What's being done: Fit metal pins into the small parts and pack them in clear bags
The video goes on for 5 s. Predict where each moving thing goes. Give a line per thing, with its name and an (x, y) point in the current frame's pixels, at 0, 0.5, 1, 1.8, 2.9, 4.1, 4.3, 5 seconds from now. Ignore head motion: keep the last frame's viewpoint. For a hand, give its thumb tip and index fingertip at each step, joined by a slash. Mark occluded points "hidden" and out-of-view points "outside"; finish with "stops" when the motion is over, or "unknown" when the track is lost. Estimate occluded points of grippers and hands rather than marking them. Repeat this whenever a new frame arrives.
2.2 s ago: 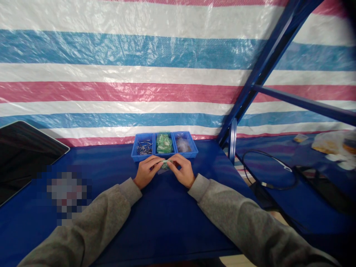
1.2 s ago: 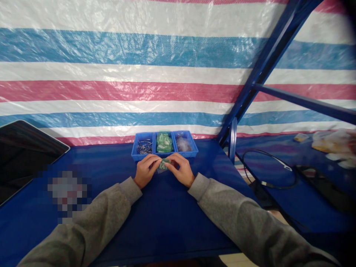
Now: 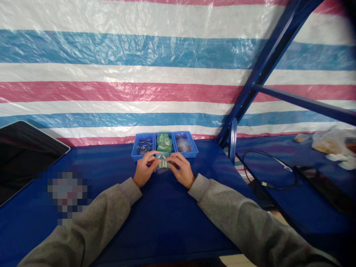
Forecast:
left hand: (160, 162)/(160, 154) (162, 164)/(162, 166) (162, 164)/(164, 161) (162, 164)/(163, 162) (164, 165)/(164, 165) (160, 162)/(159, 166) (160, 162)/(161, 163) (160, 163)/(158, 154)
right hand: (170, 164)/(165, 161) (170, 162)/(168, 163) (169, 163)/(168, 164) (169, 164)/(167, 166) (170, 162)/(168, 164) (167, 164)/(168, 166) (167, 164)/(169, 168) (171, 161)/(168, 161)

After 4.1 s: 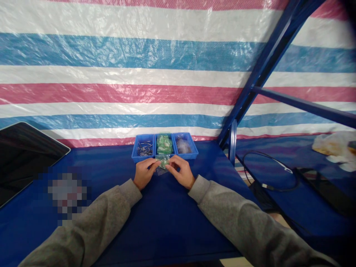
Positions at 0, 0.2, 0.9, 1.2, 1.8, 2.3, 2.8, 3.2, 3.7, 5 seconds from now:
small clear bag of green parts: (164, 163) (164, 162) (164, 157) (163, 157) (167, 150) (164, 145) (164, 146) (164, 146) (164, 146) hidden
small empty clear bag: (162, 169) (162, 169) (162, 169) (162, 169) (162, 169) (162, 169) (162, 169) (162, 169) (162, 169) (162, 157)
left hand: (160, 163)/(160, 167) (161, 164)/(161, 165) (160, 164)/(158, 155) (159, 163)/(156, 154) (156, 160)/(157, 156) (155, 160)/(157, 157) (154, 160)/(156, 157) (154, 160)/(157, 157) (154, 160)/(156, 157) (156, 160)/(159, 155)
right hand: (167, 166)/(168, 167) (168, 165)/(170, 169) (171, 162)/(169, 162) (171, 164)/(168, 154) (174, 154)/(172, 152) (169, 148)/(168, 149) (166, 153)/(165, 150) (169, 150)/(167, 152) (171, 154)/(166, 152) (168, 165)/(167, 167)

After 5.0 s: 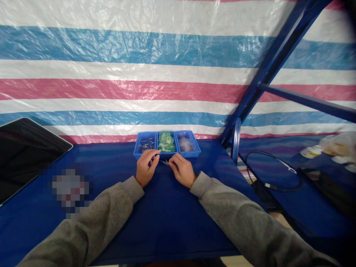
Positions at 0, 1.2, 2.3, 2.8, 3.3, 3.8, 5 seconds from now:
left hand: (159, 158)/(161, 153) (165, 162)/(165, 161) (166, 163)/(165, 162) (166, 163)/(166, 164) (166, 163)/(166, 161) (167, 163)/(167, 162) (167, 163)/(167, 164)

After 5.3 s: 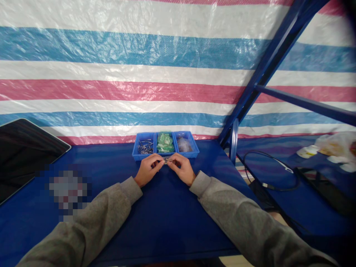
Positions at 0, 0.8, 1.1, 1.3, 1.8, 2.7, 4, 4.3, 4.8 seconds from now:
left hand: (164, 163)/(165, 163) (164, 162)/(164, 163) (164, 162)/(165, 163) (164, 161)/(164, 163) (165, 163)/(165, 166) (165, 164)/(166, 163) (164, 163)/(164, 163) (165, 166)/(163, 154) (164, 165)/(166, 161)

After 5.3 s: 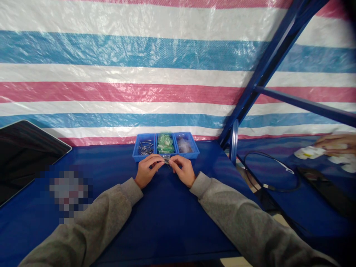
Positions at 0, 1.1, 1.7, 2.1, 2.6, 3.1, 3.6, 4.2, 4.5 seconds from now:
small empty clear bag: (166, 159) (166, 159) (166, 161) (165, 161) (167, 156) (183, 147) (184, 146) hidden hidden
right hand: (171, 162)/(170, 165) (170, 164)/(168, 164) (169, 164)/(167, 160) (171, 162)/(169, 162) (175, 158)/(174, 158) (187, 145)/(187, 143) (175, 165)/(176, 165) (170, 165)/(169, 165) (169, 164)/(169, 164)

